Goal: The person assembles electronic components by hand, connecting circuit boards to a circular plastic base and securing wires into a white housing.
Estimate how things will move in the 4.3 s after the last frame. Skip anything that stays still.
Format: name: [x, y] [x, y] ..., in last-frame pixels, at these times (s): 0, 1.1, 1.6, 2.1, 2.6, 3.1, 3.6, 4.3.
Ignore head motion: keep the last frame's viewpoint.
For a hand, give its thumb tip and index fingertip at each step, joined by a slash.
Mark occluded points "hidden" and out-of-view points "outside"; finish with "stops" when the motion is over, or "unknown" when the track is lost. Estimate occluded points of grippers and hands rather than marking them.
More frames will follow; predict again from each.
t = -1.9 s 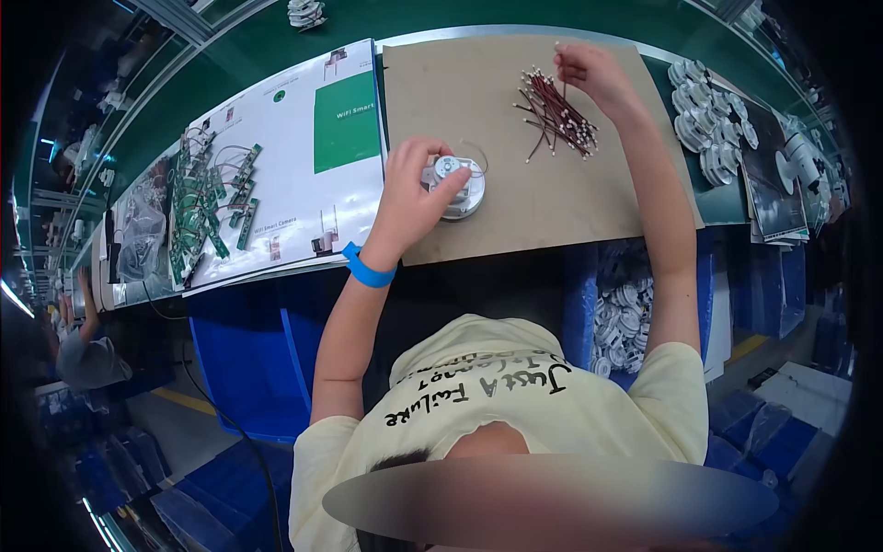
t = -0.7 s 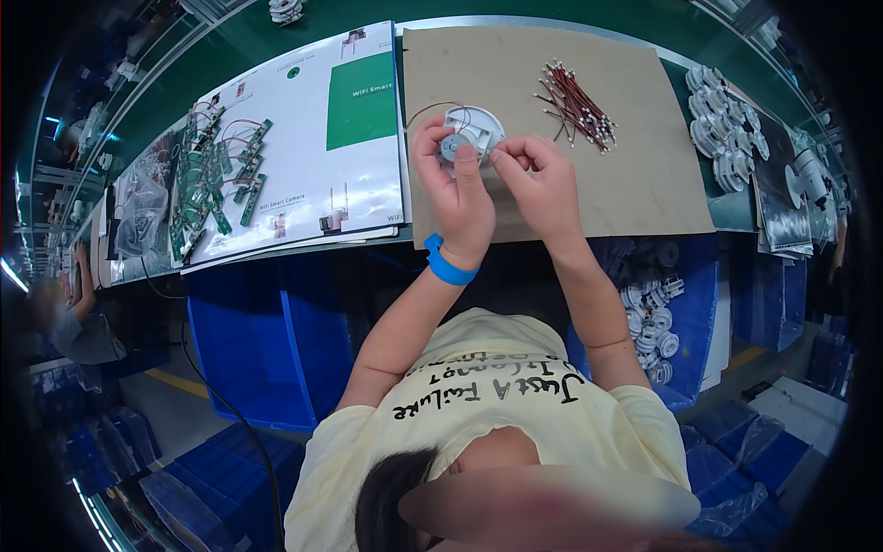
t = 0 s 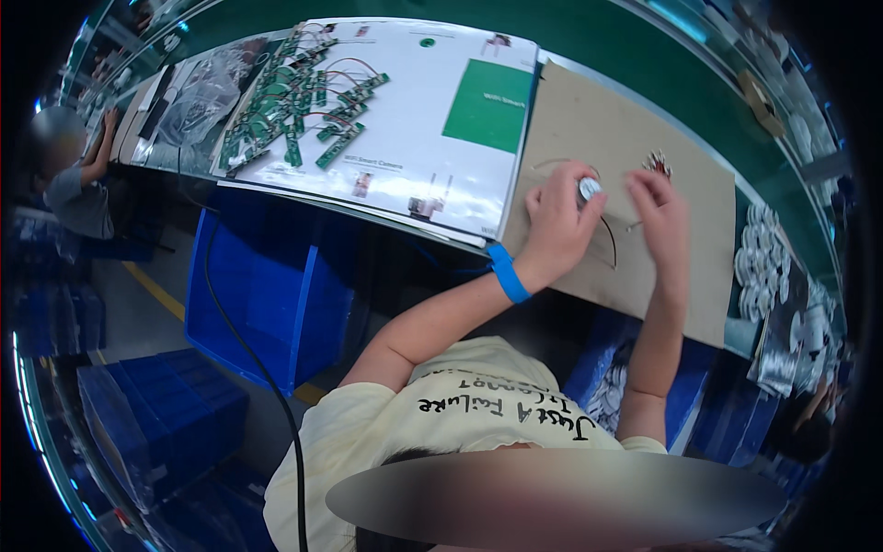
red and black connector wire: [611, 240] [611, 240] [617, 205] [669, 220] [656, 216] [661, 227] [645, 217] [645, 222]
wired pair of green circuit boards: [362, 91] [433, 63] [623, 161] [635, 191] [628, 199] [632, 202] [626, 202] [623, 203]
left hand: [598, 199]/[586, 173] [576, 235]/[606, 203] [622, 250]/[627, 244] [664, 219]/[663, 212] [654, 218]/[646, 214] [648, 228]/[642, 224] [612, 171]/[611, 142] [637, 165]/[631, 136]
right hand: [628, 179]/[627, 175] [452, 40]/[449, 39] [640, 190]/[633, 164] [674, 214]/[668, 191] [662, 228]/[665, 200] [651, 237]/[656, 216] [661, 229]/[662, 206] [661, 229]/[663, 204]

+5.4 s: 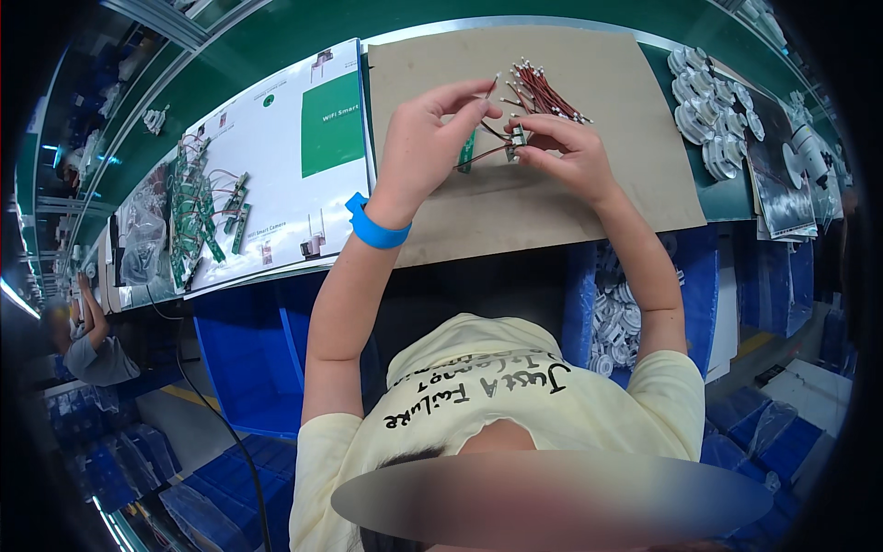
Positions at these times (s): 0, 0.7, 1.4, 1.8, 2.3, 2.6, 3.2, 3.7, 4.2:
white round motor base: [405, 161] [405, 161] [405, 161] [405, 161] [405, 161] [405, 161] [386, 115] [372, 82] outside
red and black connector wire: [484, 153] [510, 142] hidden hidden hidden hidden hidden hidden hidden
wired pair of green circuit boards: [493, 144] [506, 130] [508, 143] [508, 143] [507, 148] [504, 149] [471, 164] [445, 140] outside
left hand: [483, 101]/[490, 88] [498, 138]/[490, 131] [508, 149]/[502, 138] [505, 149]/[499, 140] [506, 148]/[502, 143] [501, 151]/[497, 146] [466, 152]/[460, 127] [355, 196]/[325, 147] [381, 194]/[373, 156]
right hand: [523, 149]/[513, 123] [528, 146]/[523, 114] [525, 154]/[519, 124] [525, 157]/[518, 129] [521, 160]/[518, 128] [516, 162]/[512, 130] [494, 184]/[487, 148] [372, 73]/[371, 55] outside

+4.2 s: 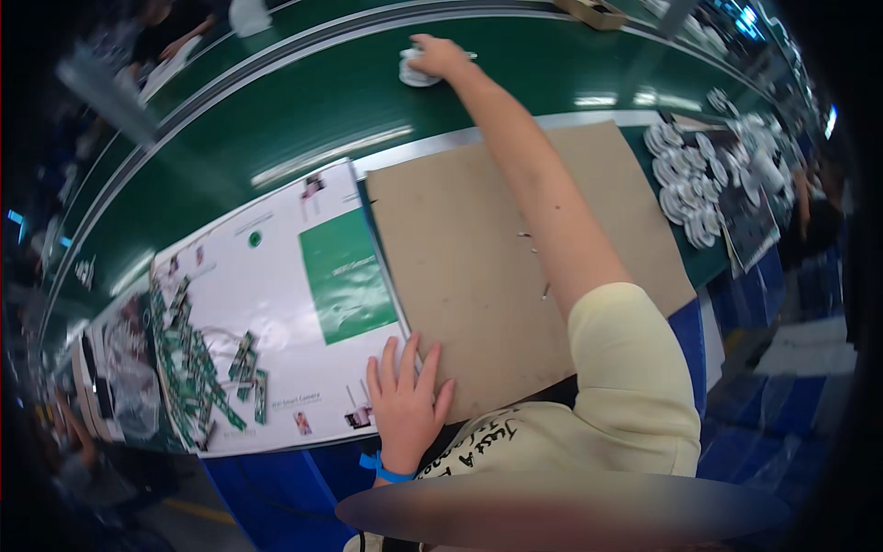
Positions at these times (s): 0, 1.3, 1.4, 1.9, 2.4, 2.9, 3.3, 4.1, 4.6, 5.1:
white round motor base: [419, 66] [196, 219] stops
wired pair of green circuit boards: [469, 57] [234, 199] stops
white round motor base: hidden [483, 343] [490, 337] [485, 353] [476, 349] [477, 352] [471, 350] [491, 343] [495, 359] [466, 357]
red and black connector wire: hidden hidden hidden [562, 245] [511, 387] [508, 382] [502, 388] [507, 364] [516, 380] [516, 380]
wired pair of green circuit boards: hidden hidden hidden [239, 361] [239, 361] [239, 361] [239, 361] [239, 361] [244, 373] [356, 248]
left hand: [447, 382]/[434, 347] [507, 351]/[496, 324] [520, 349]/[507, 323] [488, 351]/[485, 352] [469, 354]/[466, 351] [474, 364]/[469, 360] [485, 359]/[467, 358] [492, 378]/[472, 377] [489, 409]/[465, 405] [516, 480]/[511, 465]
right hand: [406, 64]/[413, 36] [584, 297]/[576, 277] [594, 270]/[593, 249] [559, 247]/[559, 238] [522, 381]/[516, 380] [511, 376]/[511, 378] [508, 379]/[508, 380] [501, 370]/[495, 361] [246, 380]/[230, 361] [376, 272]/[360, 254]

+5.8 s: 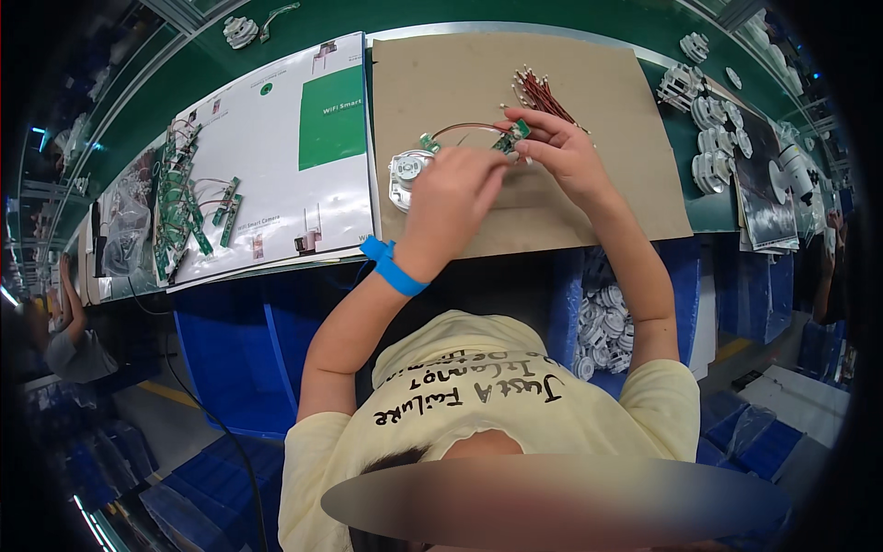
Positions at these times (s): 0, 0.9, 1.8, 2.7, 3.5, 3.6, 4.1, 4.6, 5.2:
white round motor base: [411, 179] [411, 179] [411, 179] [411, 179] [411, 179] [411, 179] [411, 179] [411, 179] [381, 107]
red and black connector wire: [508, 161] [486, 164] [498, 160] [470, 174] [497, 191] [495, 192] [488, 207] [461, 169] [428, 125]
wired pair of green circuit boards: [476, 139] [491, 141] [494, 139] [490, 152] [502, 188] [502, 193] [501, 211] [495, 198] [450, 168]
left hand: [497, 173]/[500, 155] [502, 159]/[498, 161] [501, 162]/[498, 165] [390, 152]/[399, 137] [482, 181]/[490, 170] [480, 183]/[487, 172] [469, 199]/[486, 185] [473, 194]/[488, 171] [379, 204]/[325, 140]
right hand: [519, 146]/[505, 110] [523, 170]/[520, 127] [519, 173]/[516, 141] [525, 176]/[524, 138] [519, 195]/[511, 164] [517, 197]/[507, 165] [509, 200]/[496, 179] [511, 194]/[500, 165] [379, 72]/[370, 62]

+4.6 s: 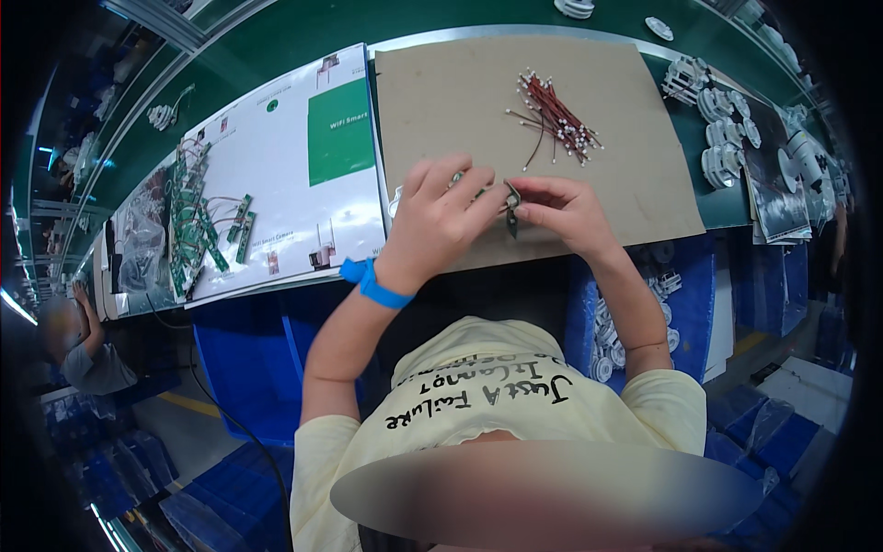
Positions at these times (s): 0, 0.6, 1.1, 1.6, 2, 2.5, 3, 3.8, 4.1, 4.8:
white round motor base: [399, 204] [387, 122] outside [326, 6] stops
red and black connector wire: [474, 186] [439, 142] hidden hidden hidden hidden hidden hidden hidden hidden
wired pair of green circuit boards: [509, 210] [465, 182] [368, 26] [277, 47] stops
white plastic disc: [660, 28] [660, 28] [660, 28] [616, 11] [767, 124] hidden hidden hidden hidden hidden
white round motor base: [574, 7] [574, 7] [574, 7] [574, 7] [574, 7] [574, 7] [471, 99] [454, 186] [451, 203] [436, 160]
red and black connector wire: hidden hidden hidden hidden hidden hidden hidden [532, 109] [558, 105] [471, 183]
left hand: [487, 211]/[500, 188] [395, 222]/[340, 160] [389, 198]/[373, 153] [406, 185]/[398, 152] [413, 179]/[414, 152] [394, 193]/[396, 166] [393, 192]/[380, 151] [447, 178]/[447, 156] [464, 193]/[461, 179] [396, 145]/[419, 137]
right hand: [524, 208]/[512, 179] [388, 92]/[378, 81] outside [607, 7]/[612, 2] [756, 107]/[761, 110] outside [440, 85]/[437, 49] [528, 99]/[535, 102] [552, 80]/[546, 85] [448, 187]/[448, 180]

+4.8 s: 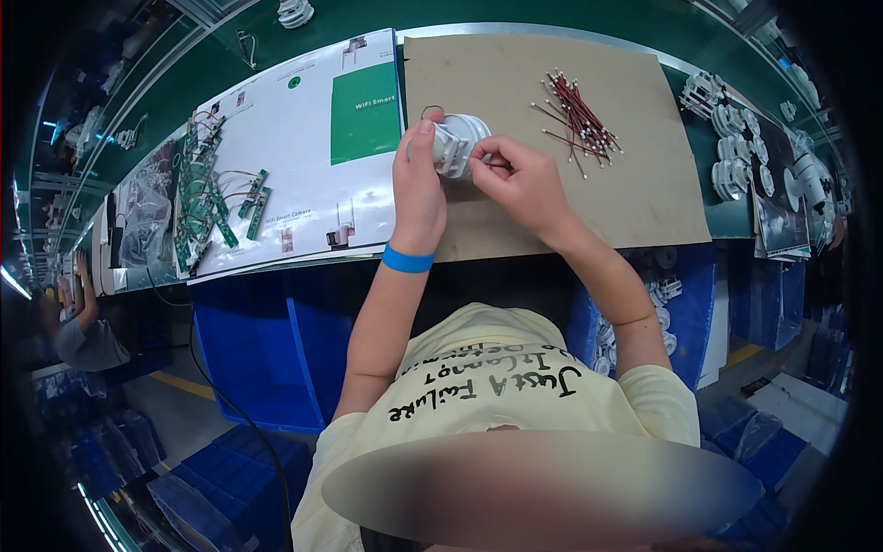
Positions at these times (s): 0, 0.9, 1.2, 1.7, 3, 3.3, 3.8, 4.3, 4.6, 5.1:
red and black connector wire: [495, 166] [492, 178] [505, 179] [505, 179] [540, 151] [504, 145] [507, 146] [492, 150] [494, 154] [502, 151]
wired pair of green circuit boards: [239, 190] [239, 190] [239, 190] [259, 173] [504, 109] [510, 125] [510, 124] [522, 128] [510, 140] [518, 137]
left hand: [428, 123]/[448, 118] [472, 157]/[433, 137] [463, 177]/[417, 142] [413, 227]/[374, 166] [537, 161]/[535, 149] [521, 139]/[519, 140] [517, 141]/[519, 148] [453, 123]/[442, 95] [456, 117]/[455, 91] [470, 118]/[471, 104]
right hand: [475, 167]/[474, 160] [472, 167]/[469, 170] [384, 70]/[387, 64] [259, 164]/[256, 160] [531, 108]/[517, 87] [543, 138]/[534, 107] [537, 150]/[530, 121] [541, 142]/[537, 112] [536, 151]/[532, 121] [543, 147]/[536, 116]

